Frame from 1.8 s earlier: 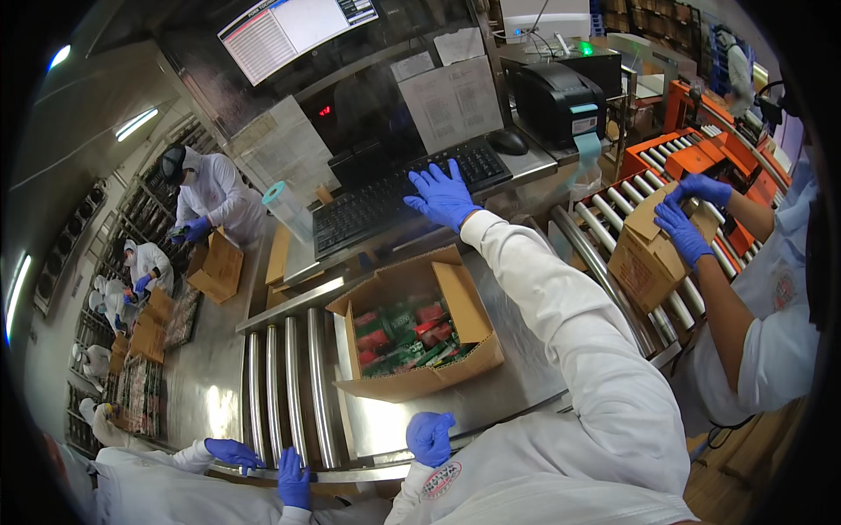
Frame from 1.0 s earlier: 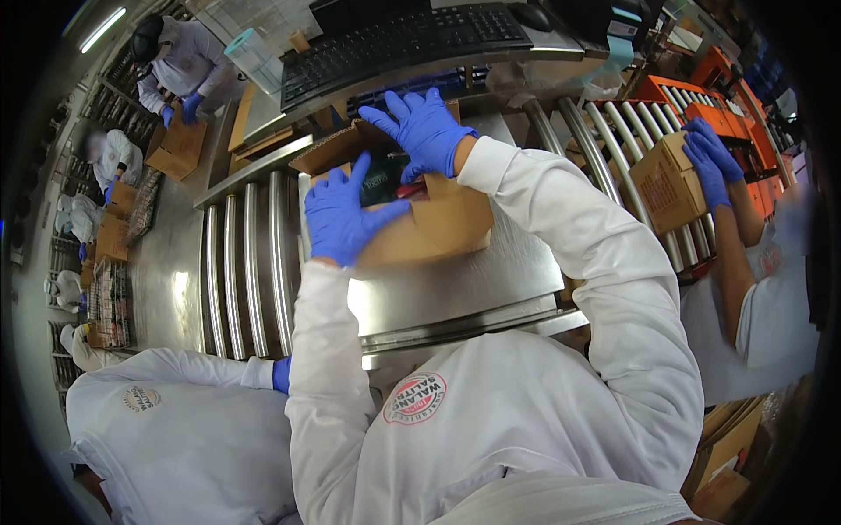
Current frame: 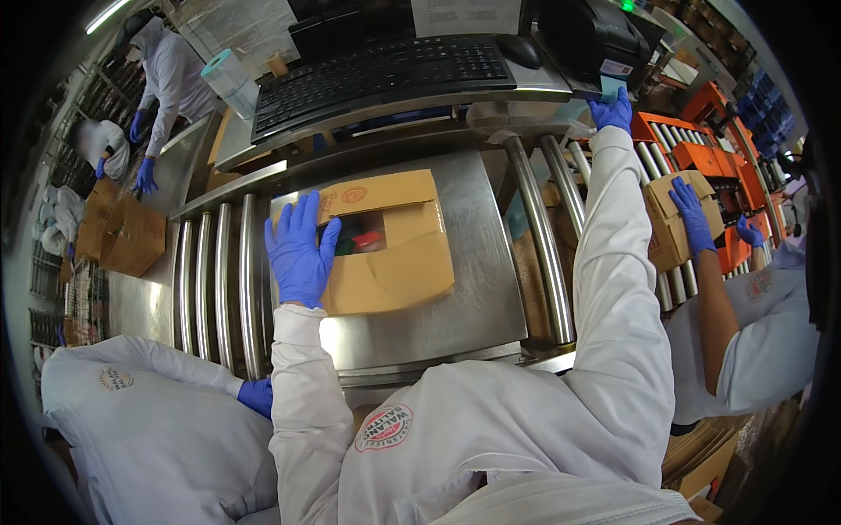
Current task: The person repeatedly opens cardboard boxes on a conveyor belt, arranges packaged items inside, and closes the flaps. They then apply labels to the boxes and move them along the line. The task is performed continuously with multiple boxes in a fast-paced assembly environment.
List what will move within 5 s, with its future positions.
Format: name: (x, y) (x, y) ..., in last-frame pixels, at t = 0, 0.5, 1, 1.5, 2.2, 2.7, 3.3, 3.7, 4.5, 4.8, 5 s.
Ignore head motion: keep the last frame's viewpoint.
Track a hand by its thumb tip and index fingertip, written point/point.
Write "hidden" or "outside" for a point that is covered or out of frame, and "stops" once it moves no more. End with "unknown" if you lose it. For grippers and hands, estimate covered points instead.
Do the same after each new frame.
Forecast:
cardboard box of green and red packets: (374, 243) (360, 242) (360, 242) (360, 242) (360, 242) (360, 242) (355, 251) (456, 241) (685, 319) stops
white barcode label: (615, 68) (615, 68) (603, 47) (518, 152) (378, 320) (381, 300) (386, 300) hidden hidden hidden hidden
left hand: (332, 225)/(313, 194) (309, 226)/(274, 188) (304, 226)/(271, 190) (413, 370)/(398, 351) (377, 334)/(358, 316) (375, 306)/(363, 306) (262, 283)/(270, 266) (383, 233)/(391, 207) (386, 350)/(396, 335) (399, 358)/(402, 346) (399, 351)/(404, 339)
right hand: (622, 84)/(610, 79) (613, 113)/(609, 115) (617, 46)/(634, 34) (530, 350)/(521, 291) (504, 280)/(523, 252) (464, 332)/(457, 312) (469, 297)/(458, 292) (492, 364)/(484, 362) (506, 147)/(507, 137) (399, 110)/(386, 63) (407, 104)/(390, 53)

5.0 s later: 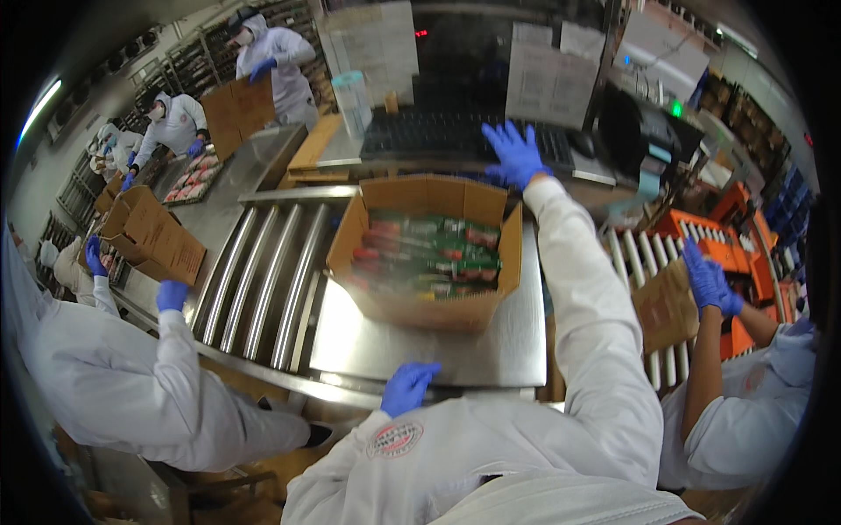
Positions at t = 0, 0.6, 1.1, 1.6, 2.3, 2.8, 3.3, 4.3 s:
cardboard box of green and red packets: (423, 256) (423, 256) (423, 256) (423, 256) (429, 261) (435, 270) (434, 268) (625, 291)
left hand: (428, 377)/(435, 367) (397, 371)/(380, 352) (383, 362)/(335, 344) (356, 290)/(319, 254) (436, 271)/(423, 211) (400, 233)/(404, 214) (398, 237)/(384, 206) (548, 275)/(555, 266)
right hand: (490, 170)/(486, 125) (485, 167)/(481, 132) (472, 156)/(476, 121) (497, 148)/(506, 117) (431, 217)/(419, 183) (471, 200)/(463, 190) (634, 200)/(649, 198) (585, 266)/(597, 238)

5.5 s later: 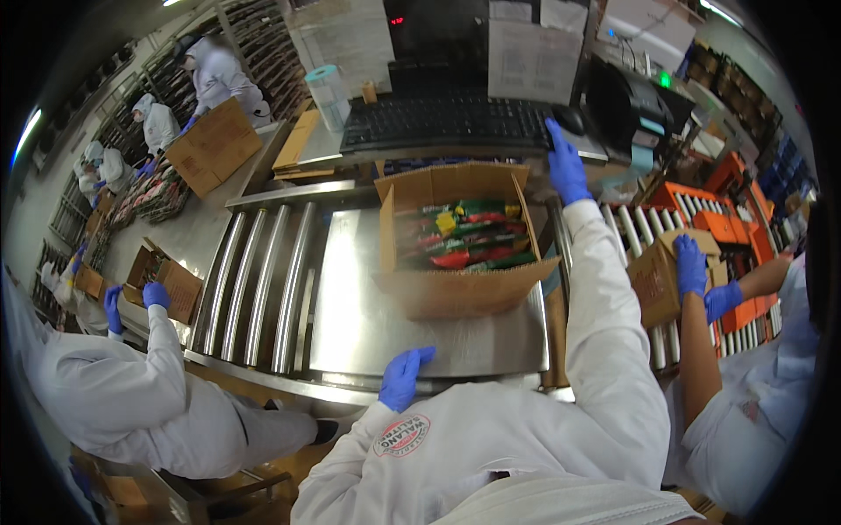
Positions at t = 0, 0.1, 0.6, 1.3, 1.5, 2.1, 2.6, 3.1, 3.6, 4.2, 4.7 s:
cardboard box of green and red packets: (460, 243) (460, 243) (460, 243) (466, 232) (470, 236) (478, 248) (480, 240) (489, 246) (629, 269) (670, 273) (670, 273)
left hand: (416, 353)/(430, 352) (419, 347)/(434, 346) (407, 349)/(422, 346) (464, 250)/(441, 212) (453, 202)/(432, 162) (423, 211)/(405, 195) (431, 213)/(412, 196) (419, 247)/(416, 223) (530, 351)/(546, 321) (438, 365)/(447, 364) (420, 359)/(429, 356)
right hand: (556, 154)/(553, 121) (564, 160)/(557, 120) (555, 162)/(548, 119) (472, 241)/(487, 233) (482, 185)/(487, 164) (576, 146)/(570, 150) (647, 173)/(635, 169) (637, 185)/(641, 178) (590, 237)/(592, 213) (544, 205)/(542, 198) (464, 127)/(475, 104)

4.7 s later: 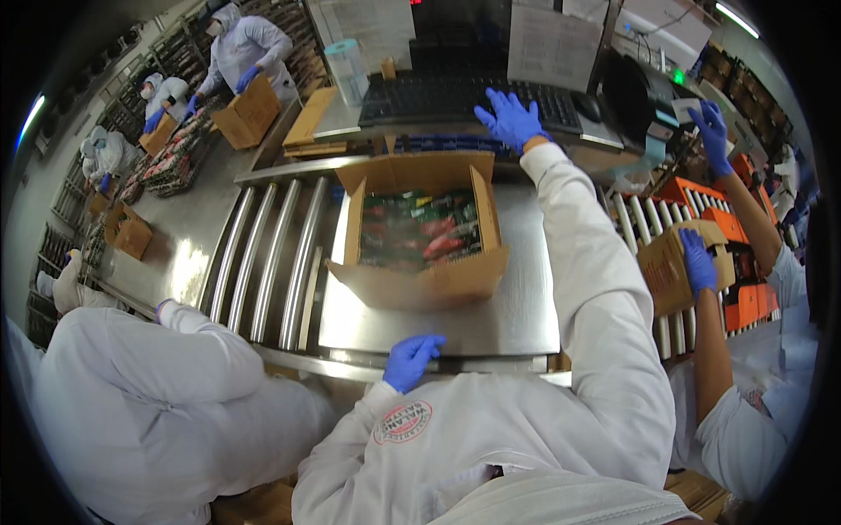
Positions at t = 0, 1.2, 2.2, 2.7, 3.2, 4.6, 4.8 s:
cardboard box of green and red packets: (418, 234) (418, 234) (426, 244) (430, 236) (430, 239) (660, 281) (706, 273)
left hand: (430, 342)/(439, 339) (434, 344)/(440, 331) (441, 233)/(403, 179) (422, 233)/(387, 191) (395, 248)/(379, 203) (438, 345)/(450, 343) (459, 341)/(470, 340)
right hand: (479, 112)/(490, 89) (475, 108)/(490, 84) (437, 225)/(443, 200) (635, 155)/(637, 155) (630, 171)/(642, 182) (679, 228)/(680, 215) (619, 200)/(619, 183)

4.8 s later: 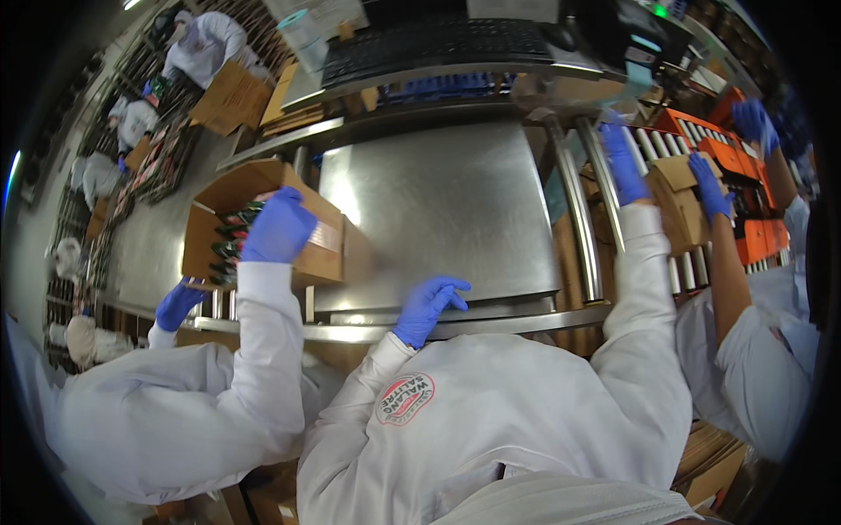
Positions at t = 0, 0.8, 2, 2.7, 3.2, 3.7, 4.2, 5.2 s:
cardboard box of green and red packets: (263, 230) (263, 230) (263, 230) (377, 203) (378, 221) (383, 215) (396, 216) (630, 277)
left hand: (452, 288)/(464, 286) (491, 306)/(497, 298) (272, 299)/(253, 277) (387, 205)/(358, 170) (316, 206)/(294, 189) (319, 204)/(299, 184) (343, 224)/(337, 200) (490, 260)/(497, 263)
right hand: (609, 130)/(607, 113) (544, 156)/(548, 117) (548, 77)/(555, 54) (369, 155)/(345, 125) (413, 103)/(398, 97) (643, 93)/(635, 92) (648, 127)/(654, 118) (581, 150)/(576, 131)

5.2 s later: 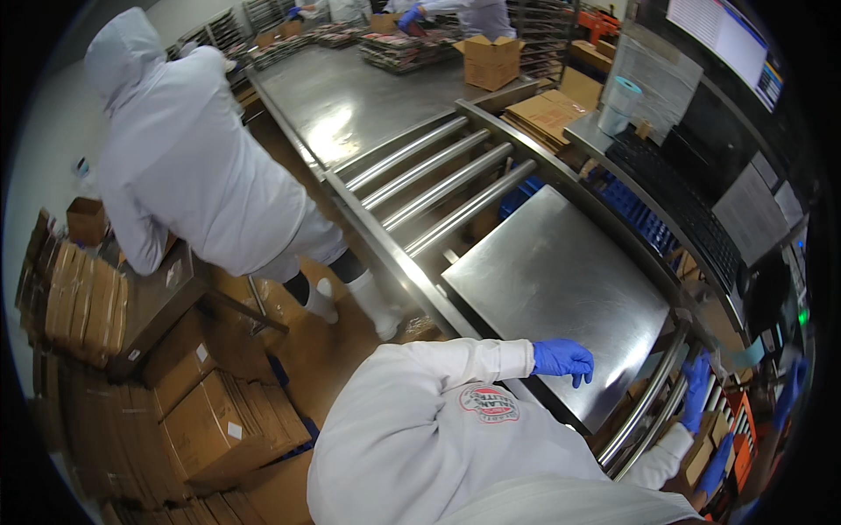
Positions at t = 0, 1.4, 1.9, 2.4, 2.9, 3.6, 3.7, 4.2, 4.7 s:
left hand: (589, 373)/(587, 379) (564, 397)/(568, 397) (523, 353)/(546, 360) (561, 271)/(596, 258) (520, 342)/(543, 342) (498, 311)/(507, 306) (499, 309)/(506, 303) (496, 297)/(494, 272) (546, 249)/(553, 231)
right hand: (686, 362)/(693, 347) (524, 396)/(526, 338) (587, 363)/(590, 343) (595, 365)/(596, 347) (641, 352)/(645, 341) (679, 223)/(696, 211) (681, 221)/(696, 210) (688, 219)/(705, 206) (549, 255)/(556, 222)

